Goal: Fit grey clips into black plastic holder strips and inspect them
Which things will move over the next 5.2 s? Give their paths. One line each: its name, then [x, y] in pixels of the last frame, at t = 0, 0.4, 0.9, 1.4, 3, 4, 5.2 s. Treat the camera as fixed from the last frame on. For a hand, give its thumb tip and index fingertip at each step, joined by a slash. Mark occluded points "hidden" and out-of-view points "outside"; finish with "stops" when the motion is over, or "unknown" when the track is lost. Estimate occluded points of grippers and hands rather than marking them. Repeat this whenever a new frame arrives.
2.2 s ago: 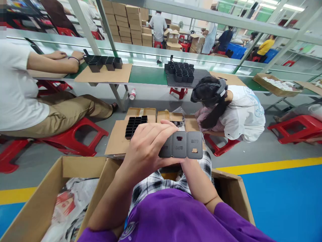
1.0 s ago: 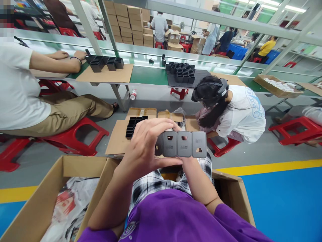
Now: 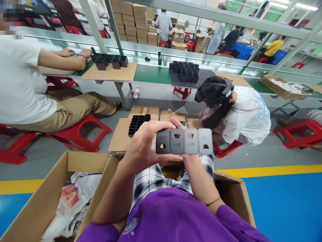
row of four black plastic holders: [184, 141] [184, 141] [187, 142] [189, 141] [175, 146] [139, 133] [135, 136]
left hand: [181, 159]/[172, 127] [181, 159]/[171, 125] [178, 163]/[167, 122] [181, 161]/[168, 123] [182, 168]/[182, 131] [114, 141]/[138, 114] unknown
right hand: [182, 129]/[170, 120] [181, 129]/[168, 120] [183, 129]/[169, 120] [183, 127]/[171, 120] [166, 141]/[160, 123] [161, 153]/[170, 121] [150, 152]/[163, 124]

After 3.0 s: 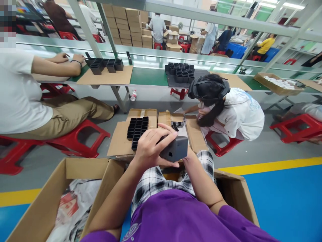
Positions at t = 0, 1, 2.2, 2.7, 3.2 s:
row of four black plastic holders: [174, 148] [137, 137] [132, 140] [132, 140] [141, 133]
left hand: [181, 170]/[179, 133] [112, 146]/[135, 118] unknown
right hand: [164, 143]/[157, 125] [159, 156]/[167, 123] [149, 155]/[160, 126] [148, 154]/[159, 127] [153, 147]/[160, 125]

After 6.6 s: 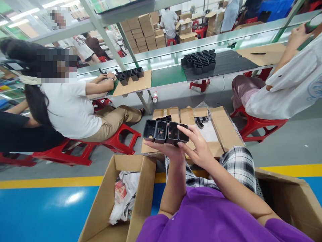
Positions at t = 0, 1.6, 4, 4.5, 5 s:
row of four black plastic holders: [166, 132] [185, 154] [151, 123] stops
taped cardboard box flap: [188, 119] [188, 119] hidden hidden [180, 128]
right hand: [180, 143]/[176, 127] [185, 149]/[182, 140] unknown

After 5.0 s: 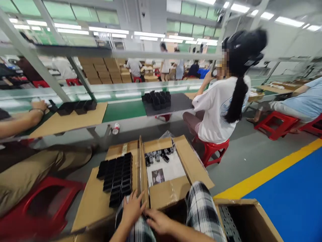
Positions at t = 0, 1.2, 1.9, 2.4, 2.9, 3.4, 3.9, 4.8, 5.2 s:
row of four black plastic holders: hidden [155, 160] [163, 162] [163, 172] [165, 173] [166, 174] [167, 170] stops
taped cardboard box flap: [143, 171] [148, 165] stops
left hand: [143, 201]/[146, 191] [146, 197]/[148, 200] stops
right hand: [145, 225]/[138, 210] [154, 164]/[152, 158] [159, 168]/[162, 160] [162, 174]/[164, 163] [163, 173]/[167, 165] [165, 159]/[166, 157] [168, 166]/[170, 164] [157, 179]/[158, 176] [161, 178]/[158, 177]

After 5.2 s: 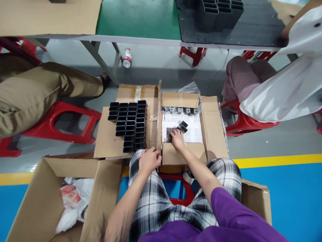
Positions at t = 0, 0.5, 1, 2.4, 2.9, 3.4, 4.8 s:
row of four black plastic holders: [180, 130] [180, 131] [180, 131] hidden outside hidden [150, 204]
right hand: [174, 137]/[170, 134] [177, 138]/[179, 129] [176, 138]/[183, 125] unknown

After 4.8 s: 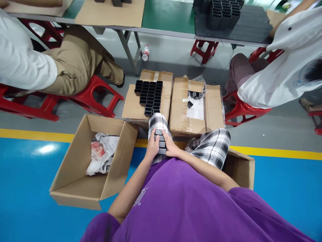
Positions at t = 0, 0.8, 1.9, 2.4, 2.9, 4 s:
row of four black plastic holders: [160, 142] [160, 141] [185, 147] [187, 147] [185, 146] [180, 149]
left hand: [158, 134]/[156, 127] [159, 134]/[155, 126] [185, 176]/[172, 130] [188, 157]/[186, 133] [190, 159]/[190, 131] [192, 164]/[189, 136]
right hand: [161, 151]/[160, 130] [161, 149]/[160, 129] [170, 153]/[166, 123] unknown

